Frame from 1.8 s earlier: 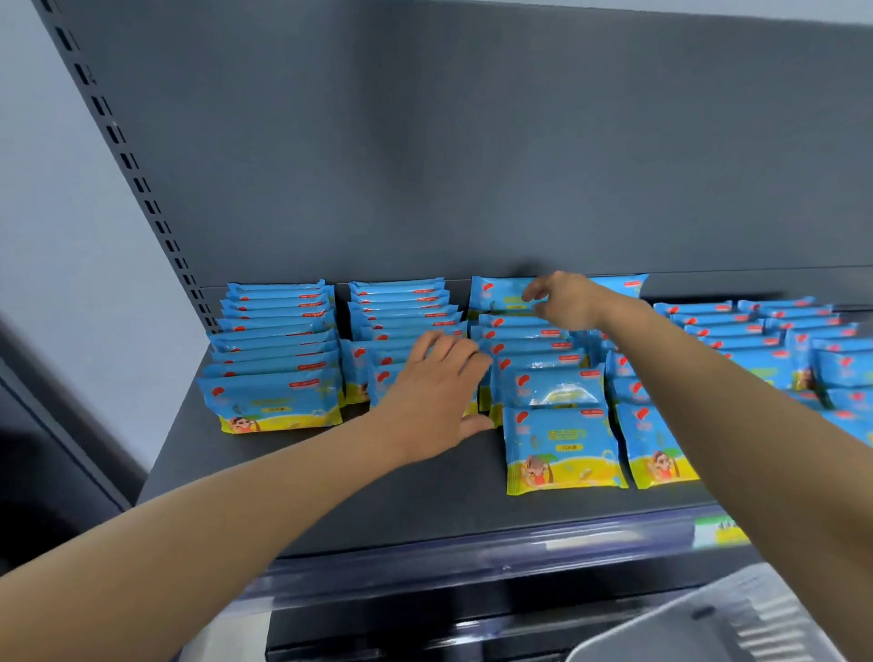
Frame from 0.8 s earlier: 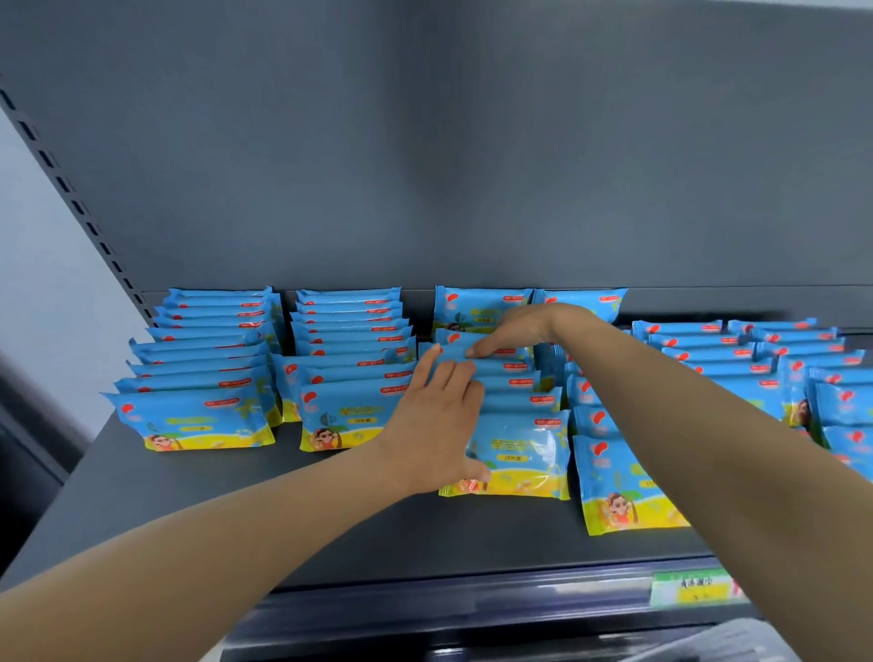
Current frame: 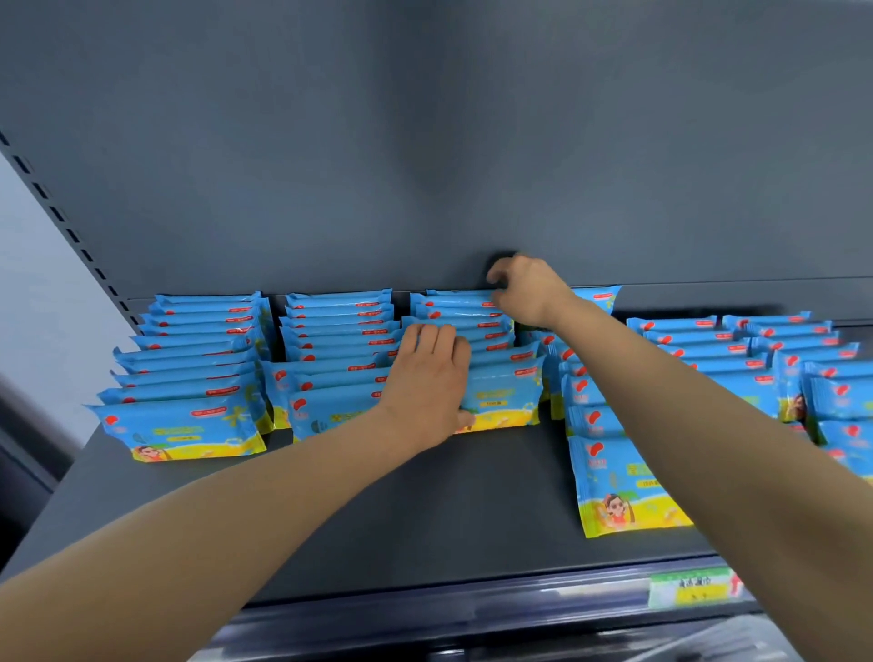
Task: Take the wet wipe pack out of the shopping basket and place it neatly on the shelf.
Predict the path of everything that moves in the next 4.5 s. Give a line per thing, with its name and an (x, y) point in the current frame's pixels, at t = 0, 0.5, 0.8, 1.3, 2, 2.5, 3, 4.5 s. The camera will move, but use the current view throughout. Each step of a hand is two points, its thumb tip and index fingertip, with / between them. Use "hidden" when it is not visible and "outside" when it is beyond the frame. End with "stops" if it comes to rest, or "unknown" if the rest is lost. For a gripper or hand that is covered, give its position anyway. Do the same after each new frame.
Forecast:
row of blue wet wipe packs: (477, 362) (476, 362) (475, 360) (467, 356) (462, 355) (457, 358) (460, 358) (464, 359)
left hand: (479, 410)/(460, 338) (465, 412)/(456, 312) (468, 405)/(448, 317) (457, 417)/(444, 314) (348, 463)/(359, 373) (378, 440)/(374, 344) (446, 402)/(423, 317) (427, 403)/(399, 306)
right hand: (500, 293)/(489, 276) (508, 296)/(498, 292) (517, 285)/(494, 277) (495, 389)/(487, 311) (503, 386)/(480, 301) (499, 390)/(503, 308) (502, 377)/(520, 320) (490, 290)/(480, 276)

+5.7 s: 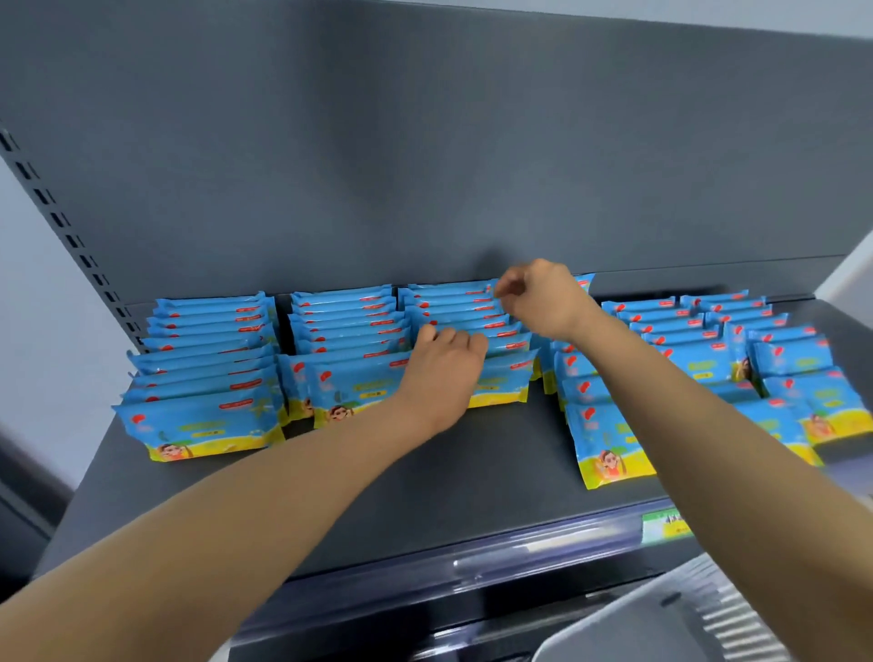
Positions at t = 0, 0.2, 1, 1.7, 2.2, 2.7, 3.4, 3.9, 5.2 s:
left hand: (468, 372)/(473, 344) (471, 367)/(476, 344) (445, 370)/(443, 340) (291, 372)/(280, 351) (302, 354)/(306, 350) (336, 404)/(316, 349) (321, 403)/(293, 328) (176, 475)/(175, 421) (186, 438)/(154, 341)
right hand: (509, 292)/(495, 291) (535, 301)/(520, 302) (491, 357)/(482, 336) (418, 359)/(408, 332) (405, 356)/(413, 336) (403, 361)/(420, 336) (405, 366)/(411, 325) (363, 363)/(359, 325) (235, 415)/(244, 344)

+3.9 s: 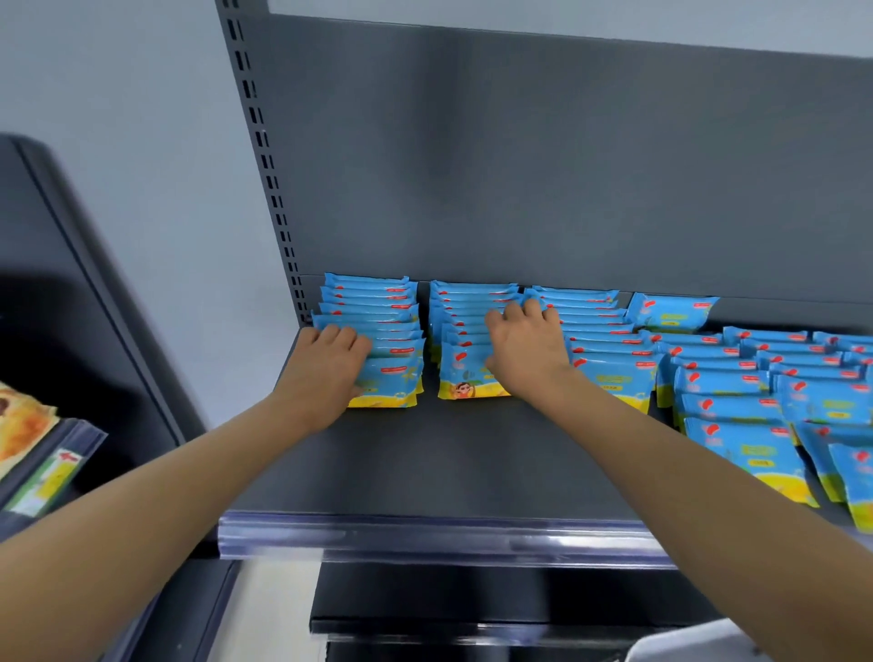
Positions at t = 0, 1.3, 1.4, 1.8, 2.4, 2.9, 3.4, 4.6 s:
left hand: (338, 416)/(345, 372) (347, 388)/(335, 305) (349, 395)/(331, 304) (354, 386)/(332, 298) (351, 385)/(331, 306) (341, 384)/(347, 360) (455, 391)/(456, 367) (564, 394)/(578, 357)
right hand: (499, 348)/(497, 315) (393, 375)/(404, 318) (391, 386)/(402, 314) (397, 377)/(407, 319) (408, 374)/(404, 299) (504, 332)/(489, 295) (567, 329)/(555, 305) (706, 382)/(676, 362)

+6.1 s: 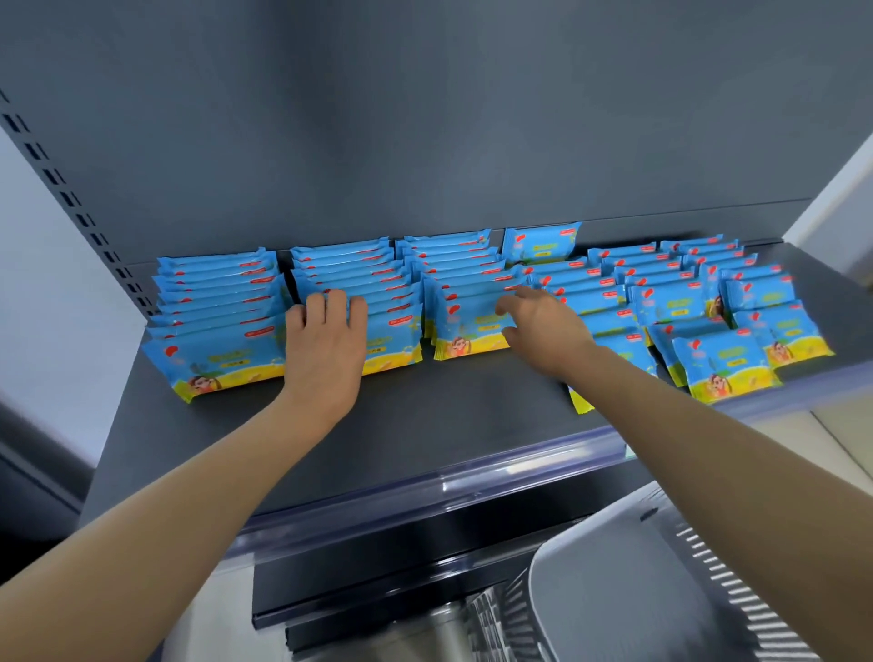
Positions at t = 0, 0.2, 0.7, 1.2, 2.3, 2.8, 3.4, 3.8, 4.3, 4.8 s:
row of blue wet wipe packs: (582, 322) (582, 322) (582, 322) (582, 322) (605, 310) (569, 274) (568, 273) (572, 272) (579, 273) (572, 291)
left hand: (341, 364)/(343, 318) (380, 353)/(388, 311) (471, 334)/(466, 263) (471, 316)/(466, 258) (603, 341)/(589, 293) (563, 302)/(552, 264) (563, 301)/(547, 239) (558, 305)/(545, 238) (519, 347)/(498, 265) (576, 333)/(548, 297)
right hand: (515, 322)/(505, 304) (529, 311)/(517, 291) (523, 303)/(522, 256) (521, 298)/(512, 264) (540, 269)/(571, 268) (582, 229)/(571, 225) (555, 228)/(568, 237) (581, 215)/(574, 226) (582, 267)/(586, 236) (582, 274)/(581, 240)

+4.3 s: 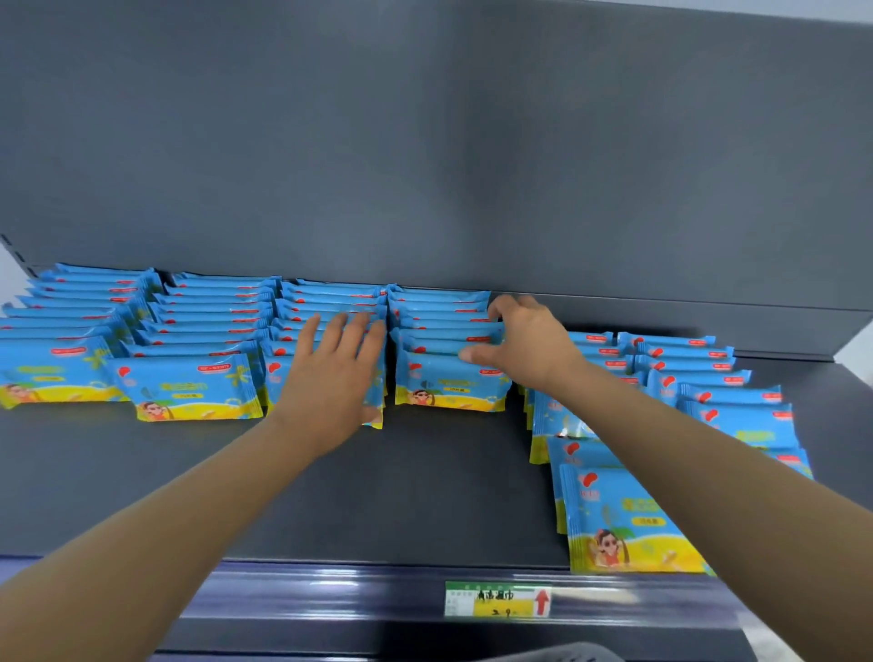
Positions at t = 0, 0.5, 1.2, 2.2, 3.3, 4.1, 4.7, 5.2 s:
row of blue wet wipe packs: (447, 352) (445, 372) (448, 353) (446, 353) (445, 349) stops
left hand: (373, 427)/(366, 325) (418, 426)/(411, 374) (411, 392)/(388, 394) (437, 410)/(411, 329) (443, 396)/(418, 321) (649, 538)/(639, 447) (622, 531)/(575, 450) (615, 528)/(577, 428)
right hand: (461, 345)/(489, 309) (471, 354)/(487, 313) (487, 347)/(503, 326) (504, 330)/(501, 317) (539, 314)/(521, 297) (708, 437)/(692, 400) (623, 393)/(610, 338) (593, 399)/(578, 327)

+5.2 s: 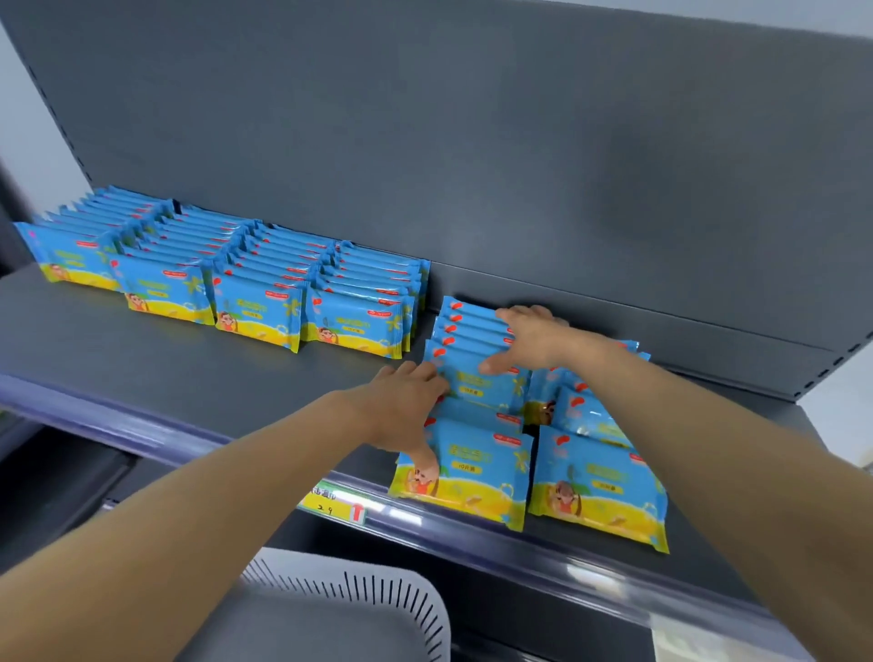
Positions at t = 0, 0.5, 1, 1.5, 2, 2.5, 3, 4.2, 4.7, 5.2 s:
row of blue wet wipe packs: (471, 407) (474, 377) (480, 365) (479, 374) (469, 338) (469, 329) (459, 329) (465, 331) stops
left hand: (441, 470)/(452, 387) (441, 400)/(444, 350) (448, 381)/(447, 335) (460, 398)/(468, 321) (445, 385)/(437, 324) (449, 365)/(460, 291) (414, 373)/(434, 298) (431, 370)/(440, 295) (433, 388)/(449, 307) (426, 387)/(441, 305)
right hand: (478, 367)/(497, 305) (485, 323)/(514, 299) (467, 308)/(500, 333) (464, 315)/(497, 334) (475, 295)/(480, 277) (501, 283)/(504, 283) (453, 352)/(452, 286) (479, 365)/(512, 285) (478, 360)/(515, 291) (482, 347)/(509, 286)

